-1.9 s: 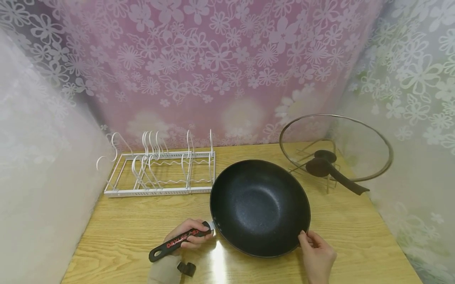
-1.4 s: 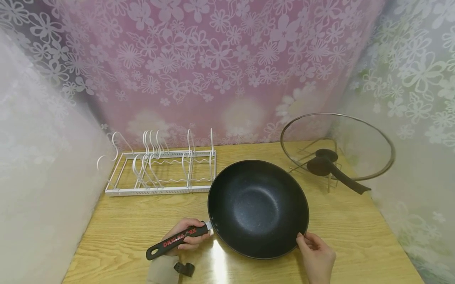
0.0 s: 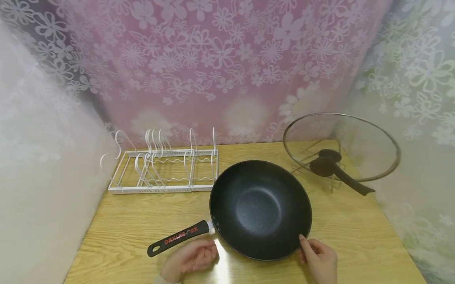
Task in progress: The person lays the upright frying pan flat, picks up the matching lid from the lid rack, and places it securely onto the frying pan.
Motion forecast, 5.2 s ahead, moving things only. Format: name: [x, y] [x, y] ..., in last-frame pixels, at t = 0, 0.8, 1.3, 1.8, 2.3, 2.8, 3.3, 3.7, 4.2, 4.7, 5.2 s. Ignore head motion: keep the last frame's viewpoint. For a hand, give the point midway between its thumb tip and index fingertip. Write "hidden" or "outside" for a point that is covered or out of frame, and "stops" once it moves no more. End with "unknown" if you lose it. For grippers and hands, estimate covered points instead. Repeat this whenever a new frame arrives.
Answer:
left hand: [218, 248] [218, 250] [228, 221] [241, 197] [248, 177] [258, 161] [277, 152] [289, 154] [298, 162] [306, 166] [315, 169]
right hand: [305, 242] [321, 233] [335, 219] [353, 196] [362, 179] [356, 171] [348, 169] [346, 170] [343, 169] stops

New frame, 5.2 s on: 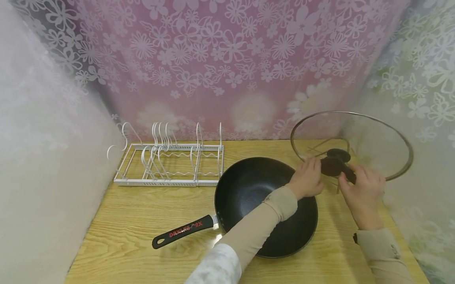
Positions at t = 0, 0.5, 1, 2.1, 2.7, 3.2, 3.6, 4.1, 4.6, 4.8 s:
glass lid with black handle: [351, 147] [351, 147] [352, 147] [366, 140] [375, 135] [382, 130] [388, 127] [390, 128] [383, 133] [377, 135]
left hand: [323, 169] [324, 170] [324, 170] [327, 168] [329, 166] [323, 164] [318, 165] [308, 169] [281, 176] [265, 179]
right hand: [351, 169] [348, 172] [350, 169] [360, 167] [363, 165] [371, 162] [375, 163] [377, 169] [371, 173] [368, 177]

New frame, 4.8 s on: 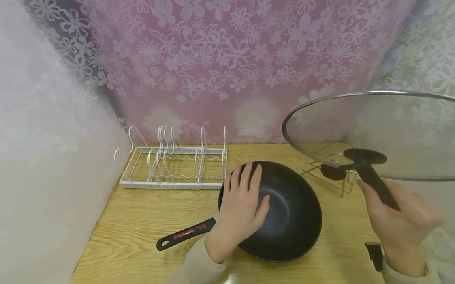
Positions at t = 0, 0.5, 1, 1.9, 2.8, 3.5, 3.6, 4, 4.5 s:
glass lid with black handle: [380, 137] hidden hidden [327, 167] [291, 194] [275, 202] [272, 204] stops
left hand: [269, 181] [244, 187] [223, 200] [217, 217] [217, 225] stops

